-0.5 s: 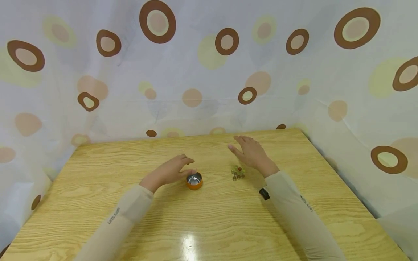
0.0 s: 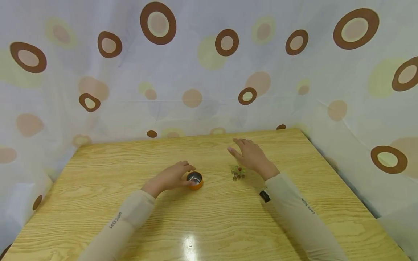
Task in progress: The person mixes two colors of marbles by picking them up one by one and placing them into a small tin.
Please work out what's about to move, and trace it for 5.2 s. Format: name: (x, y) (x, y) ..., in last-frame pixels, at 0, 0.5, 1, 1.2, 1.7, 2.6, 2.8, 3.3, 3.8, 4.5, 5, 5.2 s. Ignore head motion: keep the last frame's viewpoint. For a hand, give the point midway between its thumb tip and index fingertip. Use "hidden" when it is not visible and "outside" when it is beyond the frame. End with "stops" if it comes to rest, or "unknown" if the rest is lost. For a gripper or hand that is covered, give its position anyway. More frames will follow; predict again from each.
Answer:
right hand: (234, 144) (235, 145) (235, 147) (235, 148) (244, 159) (248, 168) (247, 167) (247, 168) (247, 170) (249, 170) (249, 165) (245, 164)

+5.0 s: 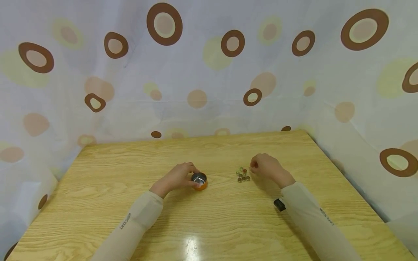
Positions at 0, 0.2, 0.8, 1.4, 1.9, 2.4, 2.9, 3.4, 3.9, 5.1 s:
green glass marble: (250, 168) (246, 167) (226, 165) (212, 169) (207, 171) (203, 175) (201, 176) (201, 180) stops
right hand: (254, 167) (250, 166) (231, 164) (218, 168) (212, 170) (208, 174) (206, 175) (207, 175) (213, 171) (248, 171)

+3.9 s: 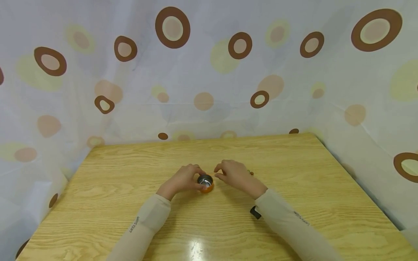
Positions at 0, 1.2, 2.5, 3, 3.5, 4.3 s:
dark glass marble: (254, 181) (254, 181) (254, 180) (254, 181) (255, 181) (237, 171)
right hand: (220, 173) (255, 174) (258, 180) (258, 181) (259, 180) (242, 170)

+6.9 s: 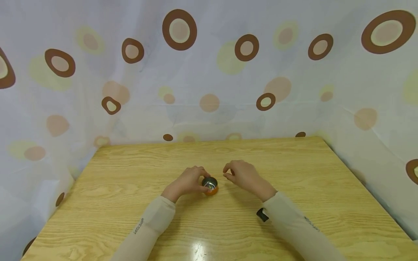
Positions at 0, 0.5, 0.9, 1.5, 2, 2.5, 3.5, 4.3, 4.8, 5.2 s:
dark glass marble: (251, 186) (251, 186) (251, 186) (251, 186) (250, 186) (250, 186) (242, 182) (224, 178) (218, 180) (213, 181)
right hand: (228, 173) (239, 170) (245, 172) (254, 182) (253, 184) (253, 185) (245, 180) (228, 176) (221, 178) (217, 180)

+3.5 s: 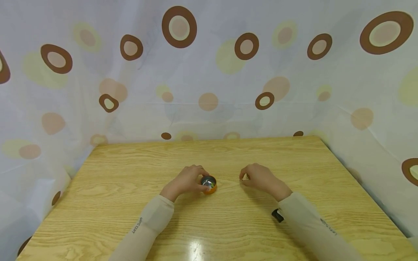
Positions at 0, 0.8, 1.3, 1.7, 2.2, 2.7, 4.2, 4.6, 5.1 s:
dark glass marble: (241, 181) (223, 177) (218, 179) (212, 179) (209, 180) hidden hidden hidden hidden
right hand: (244, 179) (227, 175) (221, 177) (216, 179) (213, 179) (216, 177) (246, 167) (254, 166) (259, 169)

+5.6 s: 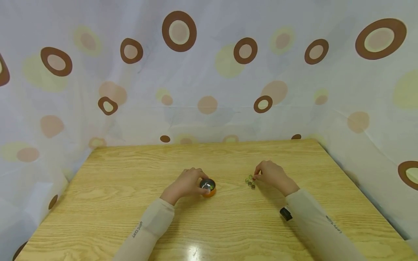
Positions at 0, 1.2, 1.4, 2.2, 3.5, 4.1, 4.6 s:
red glass marble: (254, 178) (254, 178) (254, 178) (251, 173) (225, 177) (213, 181) (209, 181)
right hand: (257, 176) (257, 177) (258, 177) (254, 173) (229, 175) (217, 179) (214, 181)

